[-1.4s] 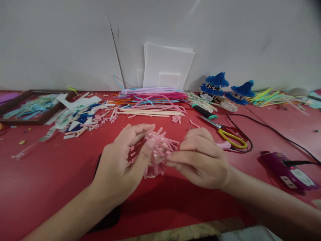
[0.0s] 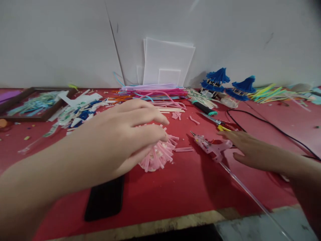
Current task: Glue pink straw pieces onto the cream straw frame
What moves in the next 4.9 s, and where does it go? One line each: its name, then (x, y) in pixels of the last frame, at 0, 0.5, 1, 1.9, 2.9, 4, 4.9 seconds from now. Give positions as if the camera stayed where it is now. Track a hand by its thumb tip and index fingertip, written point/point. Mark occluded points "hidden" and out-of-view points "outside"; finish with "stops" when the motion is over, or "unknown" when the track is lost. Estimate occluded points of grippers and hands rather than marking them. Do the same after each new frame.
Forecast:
pink straw cone on cream frame: (158, 151) (155, 150) (156, 150) (155, 151) (157, 151) (154, 148) (152, 145)
pink hot glue gun: (211, 147) (215, 150) (213, 153) (207, 161) (219, 171) (217, 146) (217, 146)
left hand: (155, 141)/(166, 145) (156, 131)/(159, 128) (151, 127)/(160, 120) (154, 127)/(162, 125) (159, 134)/(163, 128) (157, 142)/(146, 116) (160, 142)/(152, 123)
right hand: (230, 145)/(215, 136) (226, 149)/(212, 143) unknown

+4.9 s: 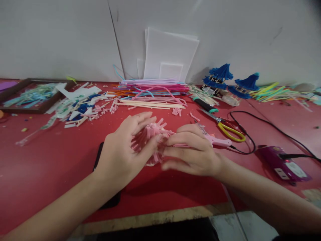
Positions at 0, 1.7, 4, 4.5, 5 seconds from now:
pink hot glue gun: (214, 140) (202, 153) (205, 136) (215, 137) (215, 137)
left hand: (160, 137)/(152, 117) (100, 124)/(113, 115) (123, 138)/(132, 121) (118, 141)/(123, 115) (173, 98)/(172, 74)
right hand: (166, 167)/(164, 153) (196, 148)/(191, 147) (213, 136)/(205, 125) (186, 147)/(186, 149) (184, 147)/(180, 146)

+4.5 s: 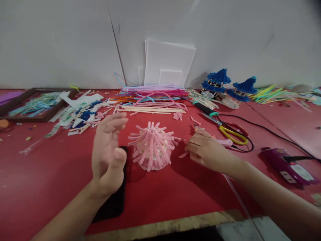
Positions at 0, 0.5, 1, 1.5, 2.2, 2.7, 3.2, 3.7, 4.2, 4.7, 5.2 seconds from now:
short pink straw piece: (184, 155) (179, 151) (178, 101) hidden hidden hidden hidden (153, 148) (154, 146) (155, 143) (154, 140)
left hand: (124, 147)/(127, 121) (179, 108)/(176, 85) (177, 113)/(174, 101) (178, 112)/(176, 117) (159, 118)/(161, 128) (152, 114)/(151, 122) (144, 107)/(140, 119) (147, 131)/(150, 116) (155, 137)/(156, 118) stops
right hand: (188, 151)/(189, 154) (186, 151)/(182, 150) (188, 108)/(183, 100) (179, 114)/(180, 117) (172, 140)/(175, 140) (175, 131)/(183, 132) unknown

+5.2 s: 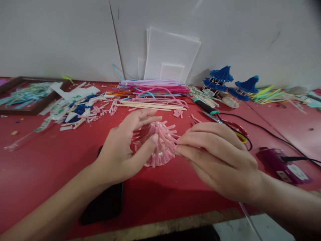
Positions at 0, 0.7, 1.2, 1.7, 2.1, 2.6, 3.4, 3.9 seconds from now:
pink straw cone on cream frame: (160, 143) (164, 136) (170, 148) (167, 150) (169, 152) (165, 154) stops
pink hot glue gun: (215, 143) (215, 143) (215, 143) (207, 140) (232, 155) (219, 169) (213, 164) (219, 172)
short pink straw piece: (169, 143) (175, 152) hidden hidden hidden hidden hidden hidden
left hand: (156, 137)/(157, 115) (162, 150)/(176, 149) (159, 145)/(178, 142) (160, 140)/(172, 143) (162, 139)/(165, 143) (159, 138)/(168, 143) (157, 138)/(172, 135) (165, 134)/(172, 127)
right hand: (183, 148)/(176, 153) (181, 156)/(182, 159) (196, 151)/(197, 143) (224, 145)/(211, 137) (221, 151)/(215, 148) (207, 162)/(207, 162) (203, 162)/(203, 161) (208, 169)/(205, 165)

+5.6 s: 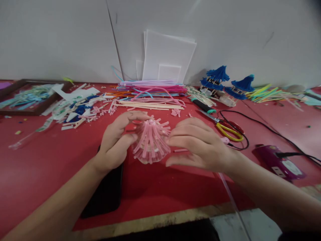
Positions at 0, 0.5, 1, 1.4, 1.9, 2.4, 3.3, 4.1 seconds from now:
left hand: (136, 135)/(148, 119) (138, 140)/(139, 122) (137, 136)/(139, 123) (138, 138)/(139, 123) (142, 131)/(145, 112) (157, 131)/(153, 115) (155, 129)/(154, 113) (127, 112)/(135, 109)
right hand: (168, 164)/(168, 146) (164, 153)/(166, 150) (165, 148)/(166, 146) (167, 149)/(167, 148) (167, 146)/(167, 149) (169, 143)/(167, 148) (169, 144)/(167, 149) (189, 126)/(185, 127)

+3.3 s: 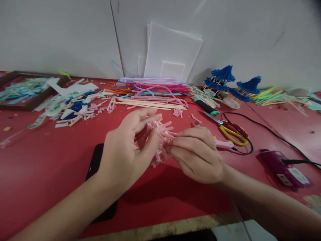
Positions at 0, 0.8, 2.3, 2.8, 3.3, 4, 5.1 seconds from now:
pink straw cone on cream frame: (159, 139) (154, 141) (151, 141) stops
pink hot glue gun: (222, 143) (222, 143) hidden (204, 154) (202, 155) (213, 158) (213, 160)
left hand: (159, 132)/(158, 114) (128, 112)/(137, 109) (141, 151)/(138, 128) (140, 152)/(136, 127) stops
right hand: (173, 149)/(170, 153) (195, 129)/(190, 129) unknown

